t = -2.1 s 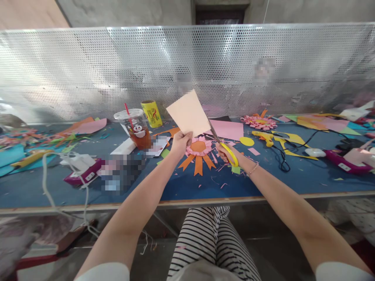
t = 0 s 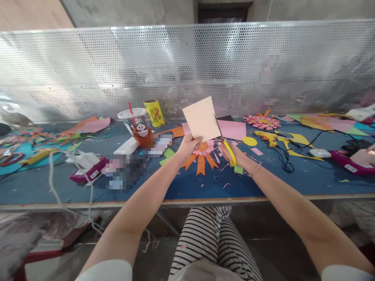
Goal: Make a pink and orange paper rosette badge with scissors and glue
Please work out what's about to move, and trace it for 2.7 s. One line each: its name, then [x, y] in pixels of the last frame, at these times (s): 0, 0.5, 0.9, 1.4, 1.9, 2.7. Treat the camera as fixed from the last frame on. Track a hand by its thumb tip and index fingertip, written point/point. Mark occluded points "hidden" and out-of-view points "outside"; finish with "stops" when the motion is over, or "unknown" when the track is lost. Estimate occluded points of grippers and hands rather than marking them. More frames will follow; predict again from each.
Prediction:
cream paper sheet: [202, 119] [204, 122] [204, 122] [203, 123] [204, 124] [206, 126]
left hand: [204, 138]/[199, 143] [206, 141]/[200, 143] [206, 141]/[201, 143] [206, 142]/[203, 144] [208, 143]/[204, 144] [209, 143]/[207, 146]

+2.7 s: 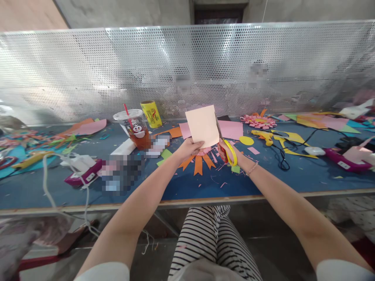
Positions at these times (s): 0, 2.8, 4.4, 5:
cream paper sheet: [203, 126] [211, 132] hidden [175, 137]
yellow-handled scissors: [225, 144] [229, 143] [237, 144] [236, 147]
left hand: [206, 143]/[204, 146] [208, 148]/[203, 154] unknown
right hand: [218, 139]/[221, 150] [223, 136]/[219, 151] [236, 147]/[240, 146] [238, 142]/[239, 142]

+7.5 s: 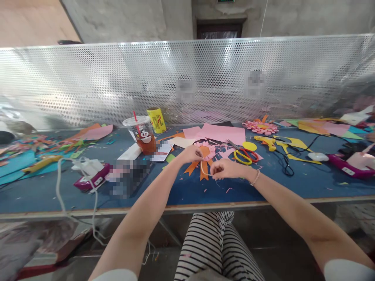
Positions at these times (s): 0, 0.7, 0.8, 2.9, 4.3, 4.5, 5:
yellow-handled scissors: [239, 153] [239, 153] [239, 153] [225, 151] [245, 150] stops
thin cream paper strip: [203, 169] [205, 162] [209, 163] [206, 137] [204, 167] [204, 166] [214, 167]
yellow hot glue gun: [267, 142] [267, 142] [267, 142] [267, 142] [268, 140] [270, 136] [264, 120]
left hand: [204, 160]/[203, 160] [204, 152]/[203, 153] [203, 148]/[200, 148] [200, 138]/[197, 137] [202, 165]/[203, 163] [204, 165]/[204, 163] [214, 165]/[213, 163]
right hand: [214, 179]/[210, 176] [228, 154]/[230, 154] [239, 156]/[243, 152] [218, 150]/[219, 152] [270, 147]/[272, 147] [274, 145]/[274, 145] [261, 136]/[261, 133]

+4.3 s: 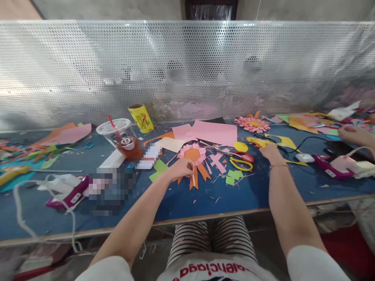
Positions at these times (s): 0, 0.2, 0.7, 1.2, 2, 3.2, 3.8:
thin cream paper strip: [193, 176] [194, 176] [205, 177] hidden hidden hidden hidden
yellow hot glue gun: [259, 143] [262, 139] [256, 126] [208, 148] [203, 154] [215, 144] [213, 147]
left hand: [192, 175]/[193, 172] [193, 174]/[193, 172] [204, 175]/[203, 173] [174, 155]/[181, 157] [183, 165]/[193, 166] [192, 157]/[192, 154] [189, 154]/[187, 158]
right hand: [261, 148]/[263, 148] [265, 147]/[265, 147] [252, 141]/[253, 137] [212, 156]/[217, 149] [211, 160]/[212, 154] [211, 155]/[217, 153] [211, 156]/[214, 159]

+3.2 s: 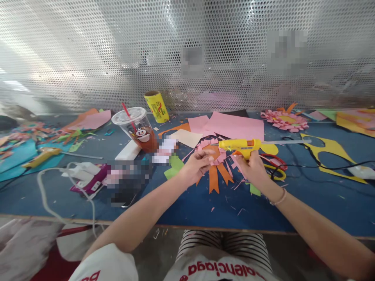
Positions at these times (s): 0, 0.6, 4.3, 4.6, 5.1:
yellow hot glue gun: [246, 147] [244, 150] [231, 156] [227, 159] [225, 160]
left hand: [215, 159]/[214, 154] [211, 156]/[208, 160] unknown
right hand: [236, 156]/[242, 154] [236, 158]/[238, 161] [231, 166]/[238, 153] [234, 164]/[235, 156] [234, 163]/[234, 158]

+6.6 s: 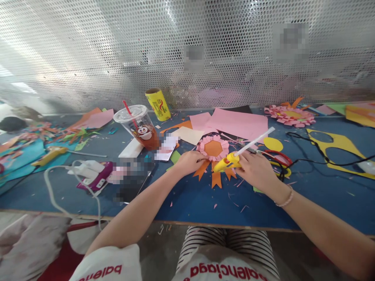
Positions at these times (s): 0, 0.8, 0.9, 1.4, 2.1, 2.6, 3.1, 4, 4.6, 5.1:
yellow hot glue gun: [229, 162] [228, 168] [227, 169] [229, 163] [234, 152] [233, 157] [234, 162] [234, 154] [290, 125] [335, 134]
left hand: [203, 160]/[209, 159] [203, 160]/[208, 159] [203, 161]/[208, 159] [204, 161]/[208, 159] [204, 160]/[209, 160] [205, 160]/[209, 159] [205, 159]/[209, 158] [205, 160]/[209, 159] [202, 157]/[206, 154] [201, 151]/[204, 152]
right hand: [238, 165]/[238, 160] [236, 172]/[235, 164] [236, 172]/[236, 164] [239, 166]/[238, 161] [244, 158]/[244, 152] [244, 162]/[243, 153] [245, 166]/[243, 158] [244, 158]/[243, 151] [285, 139]/[298, 129] [333, 134]/[333, 131]

